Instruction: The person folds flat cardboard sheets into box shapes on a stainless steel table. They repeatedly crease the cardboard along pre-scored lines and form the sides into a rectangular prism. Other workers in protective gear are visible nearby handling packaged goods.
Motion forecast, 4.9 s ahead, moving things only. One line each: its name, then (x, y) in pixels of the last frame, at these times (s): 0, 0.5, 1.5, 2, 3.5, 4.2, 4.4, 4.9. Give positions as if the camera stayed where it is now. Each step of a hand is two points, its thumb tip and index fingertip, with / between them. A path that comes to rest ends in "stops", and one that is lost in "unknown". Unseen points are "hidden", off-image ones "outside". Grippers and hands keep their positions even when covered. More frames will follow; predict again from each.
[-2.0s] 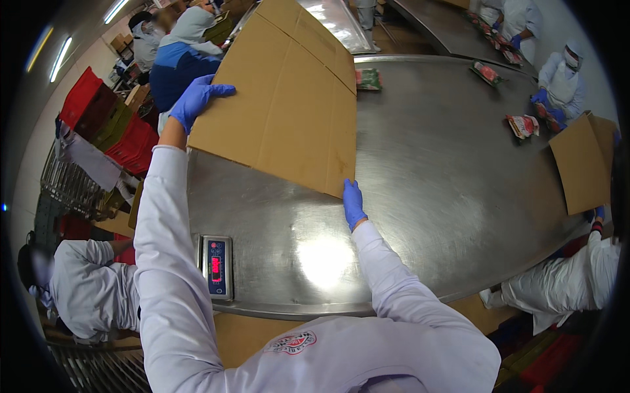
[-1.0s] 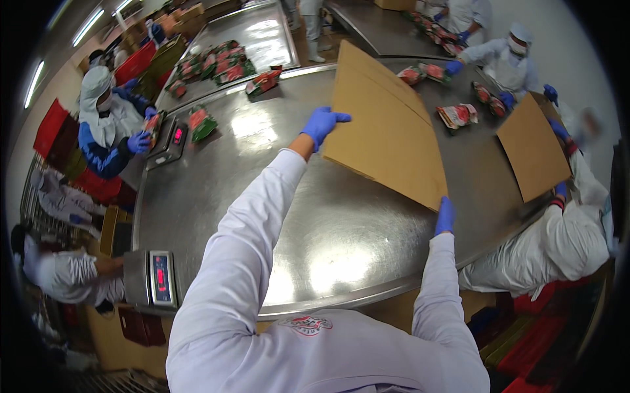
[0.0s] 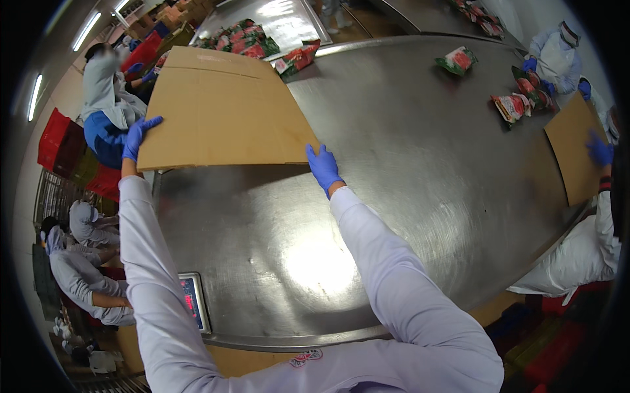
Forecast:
flat brown cardboard sheet: (224, 113) (412, 90) (259, 174) (449, 78) (293, 201) (278, 241) (402, 189) (238, 246)
red and green food packet: (297, 59) (440, 43) hidden hidden hidden hidden hidden hidden
red and green food packet: (158, 130) (158, 130) (424, 92) hidden hidden hidden hidden hidden
red and green food packet: hidden hidden hidden hidden (123, 173) (389, 156) (484, 114) hidden
red and green food packet: hidden hidden hidden hidden hidden hidden (230, 169) (252, 164)
left hand: (160, 119)/(164, 119) (363, 82)/(359, 89) (175, 184)/(182, 174) (434, 81)/(425, 79) (221, 313)/(220, 287) (219, 311)/(219, 294) (346, 242)/(339, 224) (178, 347)/(173, 321)
right hand: (307, 147)/(320, 152) (423, 165)/(432, 167) (453, 232)/(451, 231) (503, 278)/(500, 278) (417, 229)/(416, 215) (400, 248)/(402, 235) (471, 241)/(471, 232) (377, 238)/(378, 224)

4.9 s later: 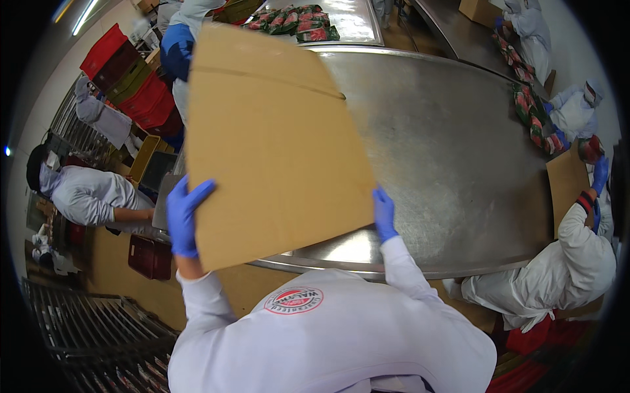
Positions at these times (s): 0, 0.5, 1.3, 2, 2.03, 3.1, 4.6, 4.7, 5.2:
flat brown cardboard sheet: (276, 147) (269, 137) (264, 88) (232, 73) (233, 73) (424, 104) (385, 74) (405, 75) (488, 123)
red and green food packet: (312, 90) (327, 92) hidden hidden hidden hidden hidden hidden hidden
red and green food packet: hidden hidden hidden (389, 90) (389, 90) (469, 103) hidden hidden hidden
red and green food packet: hidden hidden hidden hidden hidden hidden (415, 69) (431, 67) (506, 86)
left hand: (210, 185)/(213, 170) (218, 146)/(221, 140) (205, 101)/(208, 94) (194, 56)/(196, 57) (196, 55)/(198, 56) (393, 79)/(392, 77) (353, 60)/(351, 58) (378, 63)/(376, 62) (465, 107)/(462, 103)
right hand: (374, 193)/(376, 185) (360, 178)/(361, 173) (360, 142)/(361, 136) (291, 120)/(291, 119) (293, 118)/(293, 117) (462, 175)/(462, 174) (409, 160)/(418, 149) (426, 166)/(434, 155) (480, 224)/(494, 217)

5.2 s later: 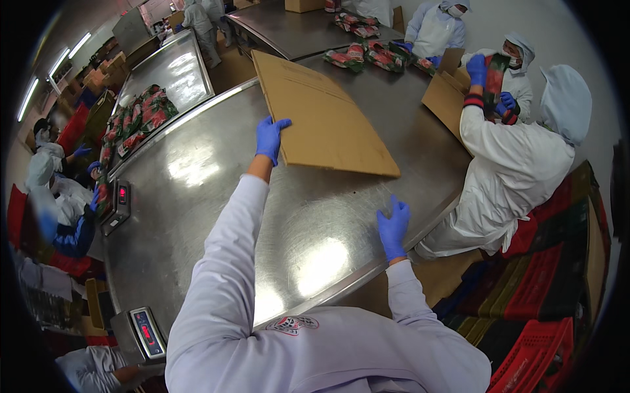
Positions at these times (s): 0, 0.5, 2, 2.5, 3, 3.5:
flat brown cardboard sheet: (323, 118) (228, 219) (289, 152) (158, 207) (114, 216) (175, 161)
red and green food packet: hidden hidden hidden hidden (145, 164) (208, 112)
left hand: (288, 121)/(287, 118) (205, 262)/(189, 225) (247, 177)/(246, 147) (147, 271)/(122, 231) (92, 241)/(84, 221) (136, 180)/(136, 155)
right hand: (376, 212)/(386, 196) (289, 274)/(271, 250) (305, 207)/(301, 184) (219, 260)/(199, 239) (138, 241)/(131, 232) (187, 195)/(185, 187)

